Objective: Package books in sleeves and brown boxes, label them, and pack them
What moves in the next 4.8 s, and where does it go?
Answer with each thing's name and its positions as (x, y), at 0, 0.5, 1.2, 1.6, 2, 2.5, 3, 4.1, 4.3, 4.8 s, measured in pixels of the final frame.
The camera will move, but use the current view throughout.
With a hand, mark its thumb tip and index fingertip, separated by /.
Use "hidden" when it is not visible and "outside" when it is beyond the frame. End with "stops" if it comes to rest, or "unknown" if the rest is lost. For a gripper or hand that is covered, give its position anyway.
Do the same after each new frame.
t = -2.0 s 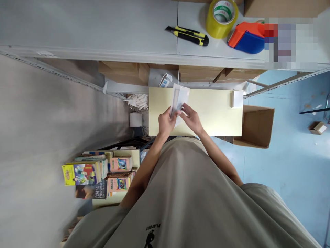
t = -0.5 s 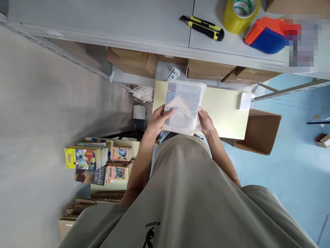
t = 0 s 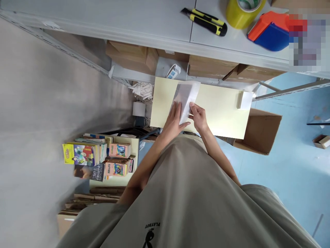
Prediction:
blue book in translucent sleeve: (186, 101) (177, 97) (165, 104) (168, 97) (163, 95) stops
brown cardboard box with white labels: (70, 226) (70, 226) (70, 226) (70, 226) (70, 226) (70, 226) (70, 226) (87, 215) (80, 224) outside
flattened brown carton with white labels: hidden hidden hidden hidden hidden hidden hidden (94, 247) outside outside
left hand: (190, 123)/(181, 101) (179, 112)/(175, 97) (158, 103)/(158, 101) (163, 98)/(162, 91) (157, 104)/(157, 97) (128, 170)/(132, 157) (111, 213)/(106, 206) outside outside outside
right hand: (191, 101)/(188, 111) (178, 101)/(180, 114) (167, 102)/(174, 100) (167, 100)/(172, 99) (162, 100)/(169, 96) (146, 153)/(146, 141) (121, 213)/(122, 198) (113, 232)/(118, 219) (109, 231)/(118, 223) (103, 229)/(110, 213)

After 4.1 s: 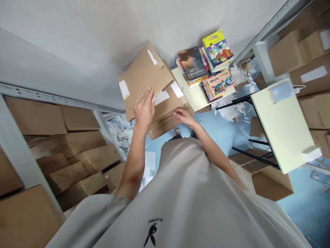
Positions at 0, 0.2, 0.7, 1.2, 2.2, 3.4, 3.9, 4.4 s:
brown cardboard box with white labels: (143, 81) (137, 78) (133, 35) (97, 12) (205, 84) (315, 128) (316, 123) (321, 123)
flattened brown carton with white labels: (168, 101) (164, 96) (173, 89) (183, 91) hidden hidden hidden hidden
left hand: (155, 99)/(155, 90) (145, 91)/(143, 82) (122, 72)/(113, 61) (118, 72)/(103, 69) (191, 76)/(186, 78) (311, 106)/(300, 105) (302, 105)/(296, 108) (316, 111)/(295, 112)
right hand: (171, 113)/(172, 111) (170, 108)/(173, 113) (184, 100)/(183, 99) (180, 116)/(175, 103) (248, 100)/(250, 92) (316, 148)/(315, 149) (319, 138)/(312, 139) outside/(322, 136)

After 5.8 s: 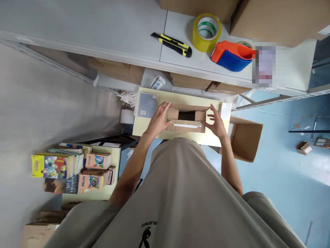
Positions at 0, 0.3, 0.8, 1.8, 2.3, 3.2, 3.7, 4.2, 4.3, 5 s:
brown cardboard box with white labels: (187, 118) (186, 121) (186, 122) (174, 117) (174, 117) (174, 117) (174, 117) (174, 117) (174, 117) (166, 121)
orange and blue tape dispenser: (233, 56) (233, 56) (233, 56) (221, 75) (189, 112) (172, 129) (175, 133) (172, 120) (173, 120) (172, 122)
left hand: (170, 121)/(170, 103) (169, 121)/(172, 116) (169, 122)/(171, 117) (198, 104)/(200, 100) (181, 127)/(180, 125) (148, 125)/(155, 120) (161, 120)/(161, 124) (169, 116)/(167, 120) (170, 117)/(168, 121) (170, 118)/(167, 114)
right hand: (202, 121)/(209, 105) (201, 123)/(202, 122) (201, 123)/(201, 123) (214, 85)/(220, 78) (181, 122)/(185, 118) (165, 140)/(175, 128) (164, 138)/(184, 139) (162, 123)/(179, 126) (164, 123)/(180, 125) (161, 125)/(177, 125)

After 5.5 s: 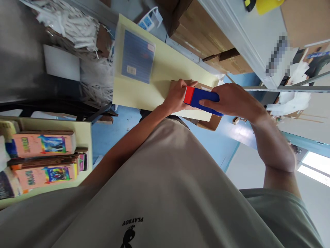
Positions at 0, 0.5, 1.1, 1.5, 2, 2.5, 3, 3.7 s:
brown cardboard box with white labels: (188, 95) (191, 96) (200, 97) (217, 97) (222, 100) (218, 101) (216, 100) (214, 102)
orange and blue tape dispenser: (203, 100) (209, 102) (202, 97) (195, 97) (209, 104) (224, 109) (217, 107) (209, 104)
left hand: (199, 106)/(195, 89) (188, 102)/(187, 93) (189, 98)/(184, 89) (187, 88)/(185, 98) (190, 89)/(188, 100) (183, 90)/(182, 103) (181, 90)/(182, 102) (184, 89)/(175, 91)
right hand: (197, 102)/(209, 103) (203, 105)/(214, 108) (202, 102)/(210, 101) (200, 100)/(202, 96) (218, 105)/(220, 107) (234, 110)/(234, 113) (225, 109)/(227, 110) (217, 108)/(217, 108)

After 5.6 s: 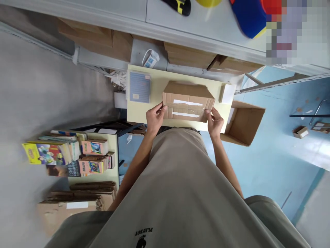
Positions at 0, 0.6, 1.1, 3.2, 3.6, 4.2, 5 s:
blue book in translucent sleeve: (140, 87) (140, 87) (140, 87) (134, 87) (140, 82) (191, 84) (186, 97)
brown cardboard box with white labels: (188, 103) (183, 96) (182, 93) (188, 93) stops
left hand: (167, 104)/(167, 107) (161, 112)/(164, 107) (159, 87)/(161, 85) unknown
right hand: (207, 110)/(205, 110) (200, 113)/(198, 113) (204, 97)/(202, 95) (128, 91)/(136, 91) (149, 94)/(147, 89) (203, 92)/(202, 81) (210, 90)/(208, 86)

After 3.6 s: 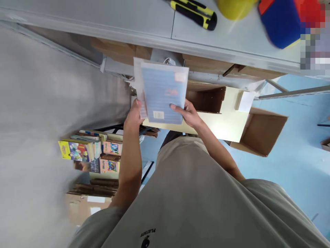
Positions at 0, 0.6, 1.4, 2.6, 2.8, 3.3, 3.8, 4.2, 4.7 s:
blue book in translucent sleeve: (162, 93) (209, 93) (201, 103) (198, 93) hidden hidden hidden hidden hidden
brown cardboard box with white labels: (205, 98) (205, 98) (202, 100) (198, 96) (199, 99) (198, 100) (196, 102) (200, 101) (200, 101)
orange and blue tape dispenser: (286, 21) (286, 21) (286, 21) (286, 21) (286, 21) (286, 21) (286, 21) (286, 21) (273, 29)
right hand: (170, 105)/(166, 98) (221, 101)/(219, 89) (228, 99)/(226, 93) (213, 99)/(221, 86) (211, 101)/(214, 90) (214, 103)/(212, 97) (214, 104)/(211, 98) (266, 51)/(280, 26) (262, 40)/(257, 46)

